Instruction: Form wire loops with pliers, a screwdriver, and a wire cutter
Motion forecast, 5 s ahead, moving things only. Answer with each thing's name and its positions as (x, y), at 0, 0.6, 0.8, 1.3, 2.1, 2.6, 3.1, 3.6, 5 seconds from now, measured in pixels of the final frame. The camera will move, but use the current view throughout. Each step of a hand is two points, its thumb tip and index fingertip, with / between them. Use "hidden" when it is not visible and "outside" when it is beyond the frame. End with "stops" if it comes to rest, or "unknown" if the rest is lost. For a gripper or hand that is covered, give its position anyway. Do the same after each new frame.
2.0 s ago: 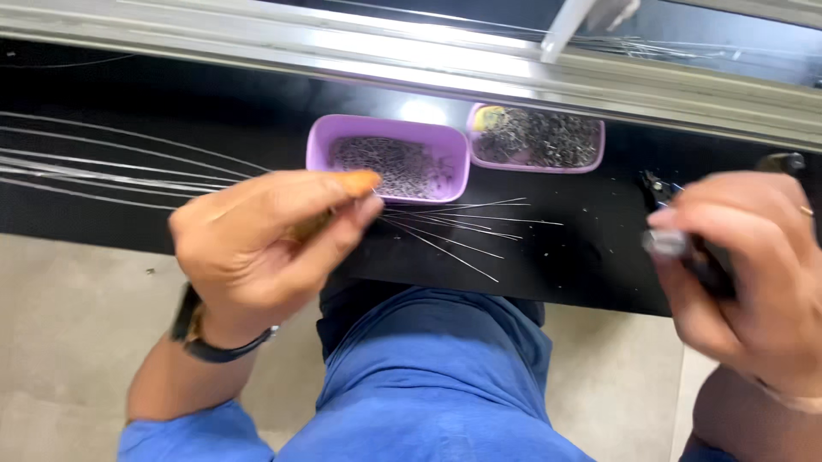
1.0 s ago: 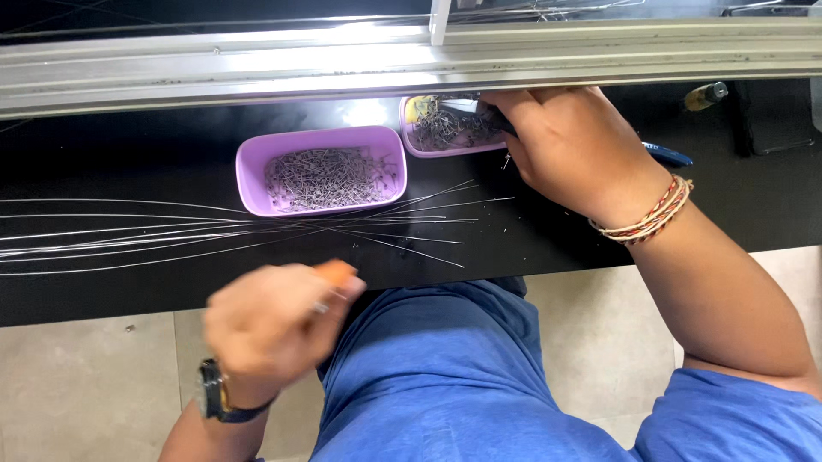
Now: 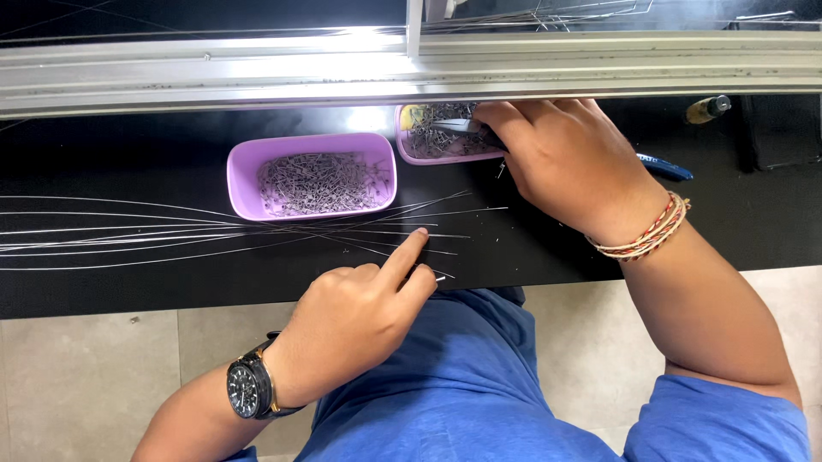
black-handled pliers: (475, 126) (473, 126) (474, 124) (473, 127) (553, 189) (504, 270) (473, 287) (472, 273) (533, 168)
left hand: (409, 280)/(404, 293) (413, 275)/(406, 290) (408, 276)/(407, 288) (414, 274)/(405, 286) (408, 297)/(391, 297) (413, 301)/(395, 312) (396, 297)/(400, 306) (394, 297)/(398, 304) (410, 292)/(398, 289)
right hand: (515, 137)/(485, 108) (514, 135)/(484, 111) (514, 136)/(484, 107) (513, 134)/(484, 106) (563, 195)/(544, 176) (527, 255)/(507, 244) (493, 267)/(477, 269) (491, 259)/(472, 257) (544, 180)/(528, 159)

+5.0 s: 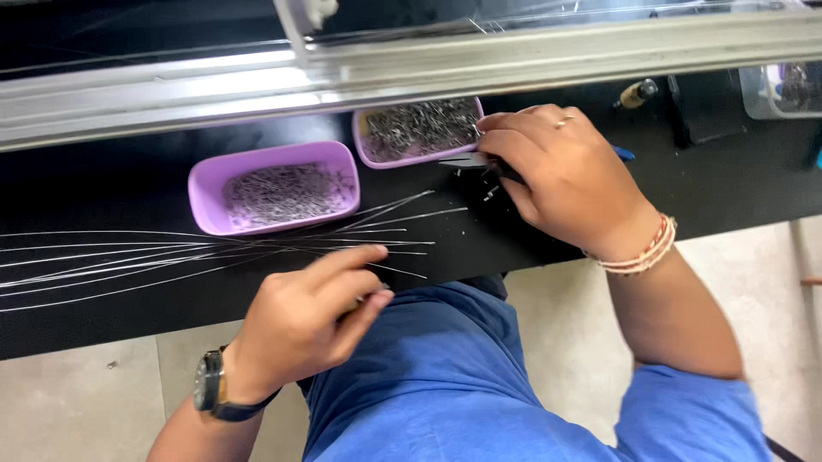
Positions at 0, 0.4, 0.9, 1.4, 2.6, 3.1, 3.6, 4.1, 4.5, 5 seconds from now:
black-handled pliers: (488, 160) (422, 142) (421, 135) (530, 168) (563, 169) (579, 220) (576, 314) (517, 250) (462, 246) (468, 274)
wooden-handled screwdriver: (353, 300) (344, 301) (333, 302) hidden (343, 292) (428, 317) (443, 312) (361, 268) (322, 276) (315, 288)
short coiled wire piece: hidden hidden hidden hidden hidden (499, 257) (492, 248) (427, 224) (395, 225) (408, 240)
left hand: (383, 288)/(372, 286) (372, 292)/(368, 296) (369, 298)/(368, 298) (386, 289)/(366, 287) (391, 284)/(376, 259) (482, 315)/(471, 266) (482, 302)/(482, 272) (412, 273)/(415, 223) (376, 277)/(382, 224) (371, 290)/(378, 246)
right hand: (500, 172)/(482, 153) (450, 154)/(420, 124) (456, 150)/(423, 120) (533, 175)/(506, 158) (521, 178)/(527, 165) (513, 256)/(538, 226) (513, 266)/(550, 279) (536, 302)/(485, 236) (465, 291)/(472, 222) (489, 312)/(462, 236)

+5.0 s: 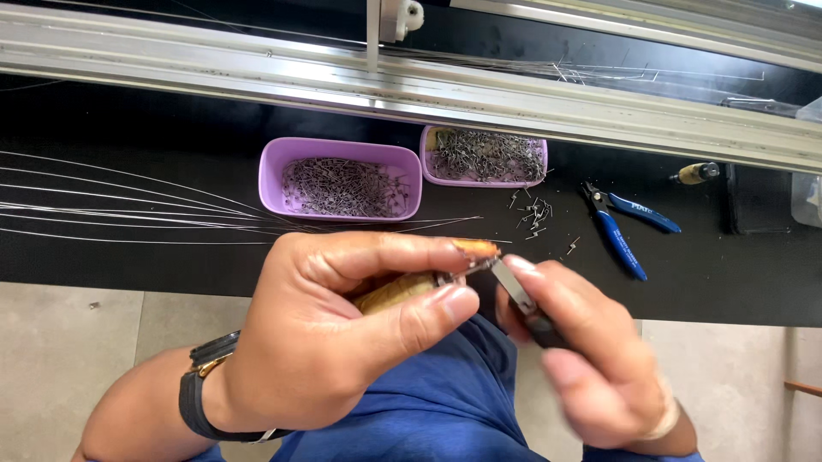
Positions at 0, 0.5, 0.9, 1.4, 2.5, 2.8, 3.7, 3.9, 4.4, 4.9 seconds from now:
black-handled pliers: (529, 308) (520, 318) (536, 304) (502, 307) (523, 328) (548, 315) (509, 353) (496, 322) (512, 269) (564, 244)
wooden-handled screwdriver: (405, 290) (400, 301) (401, 301) (416, 293) (391, 291) (397, 285) (402, 379) (364, 319) (376, 247) (375, 241)
short coiled wire piece: (489, 262) (494, 275) (465, 265) (476, 249) (493, 283) (467, 264) (416, 385) (442, 335) (457, 223) (443, 214)
left hand: (463, 305)/(474, 263) (458, 317)/(471, 273) (450, 302)/(458, 253) (445, 322)/(466, 280) (476, 293)/(481, 280) (465, 308)/(457, 267) (413, 400)/(414, 360) (429, 352)/(426, 313) (445, 255)/(449, 224) (439, 242)/(443, 217)
right hand: (545, 351)/(530, 269) (537, 365)/(522, 274) (535, 364)/(533, 267) (495, 330)/(517, 269) (542, 368)/(522, 289) (559, 369)/(539, 280) (514, 331)/(471, 353) (536, 337)/(498, 306) (529, 308)/(510, 231) (559, 267)/(561, 211)

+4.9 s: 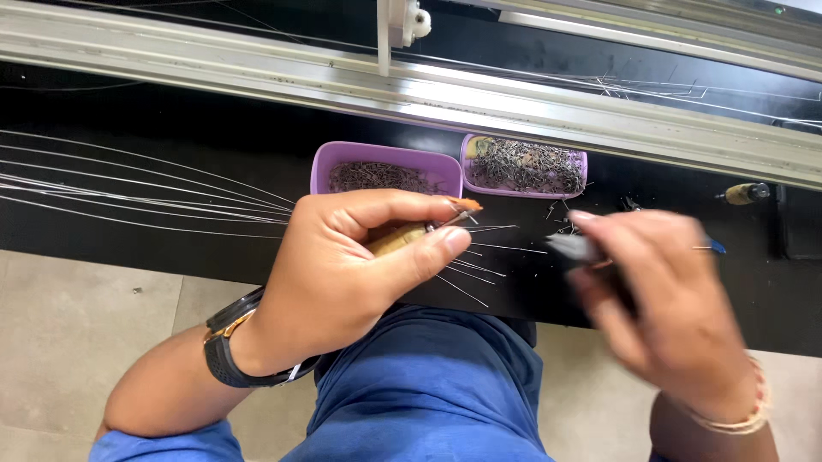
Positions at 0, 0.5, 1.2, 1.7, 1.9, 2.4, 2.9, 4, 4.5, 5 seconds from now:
black-handled pliers: (593, 257) (697, 255) (572, 311) (566, 315) (564, 319) (657, 283) (686, 298) (587, 278) (570, 283) (535, 286)
wooden-handled screwdriver: (401, 237) (418, 246) (455, 268) (459, 271) (459, 274) (406, 251) (313, 214) (488, 305) (443, 289) (426, 265)
blue-handled wire cutter: (668, 228) (665, 252) (545, 279) (539, 279) (538, 282) (621, 270) (678, 243) (688, 248) stops
short coiled wire piece: (467, 216) (473, 211) (493, 220) (497, 226) (497, 228) (449, 204) hidden hidden hidden hidden
short coiled wire piece: hidden hidden hidden hidden hidden hidden hidden (553, 300) (530, 273) (505, 245)
left hand: (462, 243)/(468, 219) (466, 252)/(468, 219) (494, 269)/(483, 219) (498, 271)/(488, 229) (499, 276)/(488, 231) (438, 242)/(432, 192) (345, 202)/(347, 162) (505, 316)/(545, 307) (495, 301)/(507, 270) (482, 284)/(492, 240)
right hand: (587, 279)/(593, 222) (663, 273)/(705, 253) (535, 322)/(551, 278) (527, 321)/(552, 283) (525, 324)/(550, 287) (609, 290)/(626, 257) (652, 271)/(680, 265) (558, 303)/(566, 268) (577, 321)/(546, 267) (522, 328)/(553, 259)

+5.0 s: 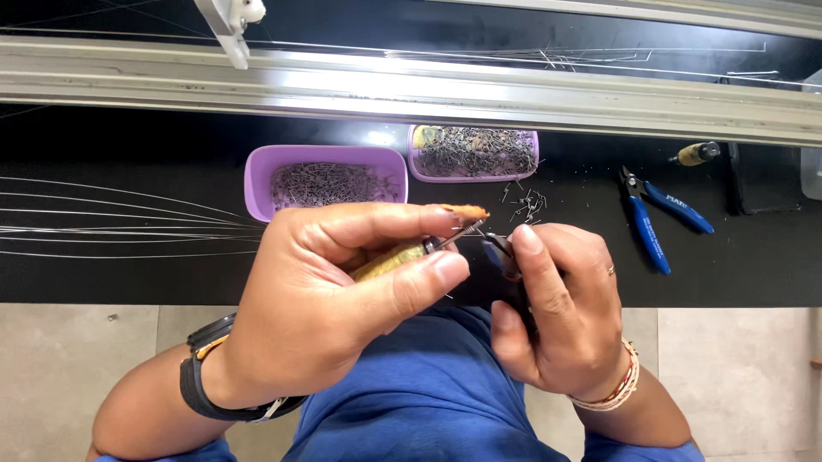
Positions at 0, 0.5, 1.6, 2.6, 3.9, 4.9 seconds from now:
black-handled pliers: (511, 266) (533, 296) (497, 296) (510, 309) (506, 353) (545, 235)
wooden-handled screwdriver: (398, 259) (389, 275) (411, 270) (384, 274) (386, 371) (314, 246)
short coiled wire piece: (477, 228) (480, 250) (467, 227) (467, 259) (406, 383) hidden
left hand: (457, 271)/(462, 225) (452, 289)/(459, 252) (426, 304)/(458, 263) (450, 287)/(455, 262) (399, 397)/(399, 362) (354, 221)/(347, 188)
right hand: (503, 309)/(526, 236) (553, 346)/(517, 253) (487, 315)/(513, 251) (518, 347)/(502, 268) (514, 324)/(467, 354) (549, 238)/(533, 226)

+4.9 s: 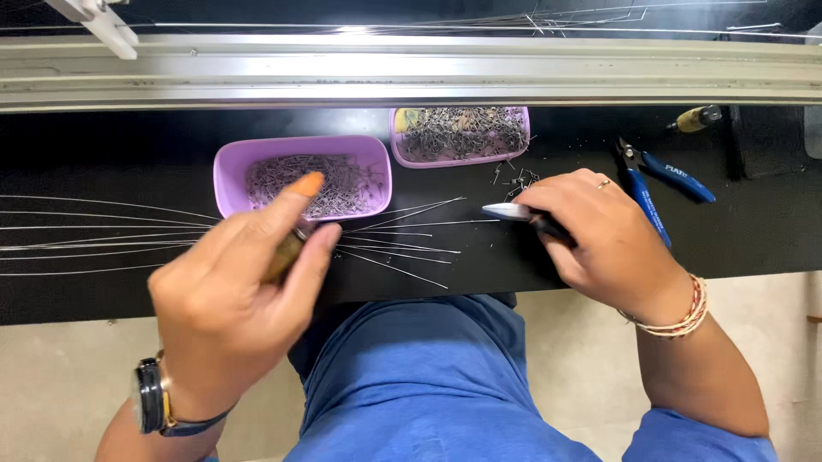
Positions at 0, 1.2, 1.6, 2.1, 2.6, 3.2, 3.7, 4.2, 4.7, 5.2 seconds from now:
black-handled pliers: (537, 218) (542, 229) (538, 250) (494, 241) (516, 278) (525, 274) (491, 288) (512, 287) (506, 312) (512, 333)
wooden-handled screwdriver: (285, 252) (440, 289) (363, 245) (363, 255) (349, 264) (353, 307) (384, 271) (355, 272) (350, 285) (350, 364)
short coiled wire piece: hidden (507, 263) (448, 203) (461, 213) (450, 229) (435, 231) (456, 220) (449, 233) (465, 275) (363, 372)
left hand: (328, 221)/(316, 186) (449, 301)/(498, 275) (431, 252)/(441, 198) (435, 262)/(444, 206) (420, 277)/(436, 227) (411, 249)/(415, 212) (418, 288)/(434, 242) (425, 281)/(437, 234) (437, 279)/(445, 265) (385, 367)/(365, 337)
right hand: (541, 220)/(524, 209) (513, 270)/(515, 231) (534, 302)/(518, 200) (489, 286)/(510, 220) (533, 330)/(506, 232) (515, 328)/(526, 227) (486, 309)/(499, 242) (526, 340)/(509, 241) (524, 336)/(491, 266) (536, 353)/(510, 327)

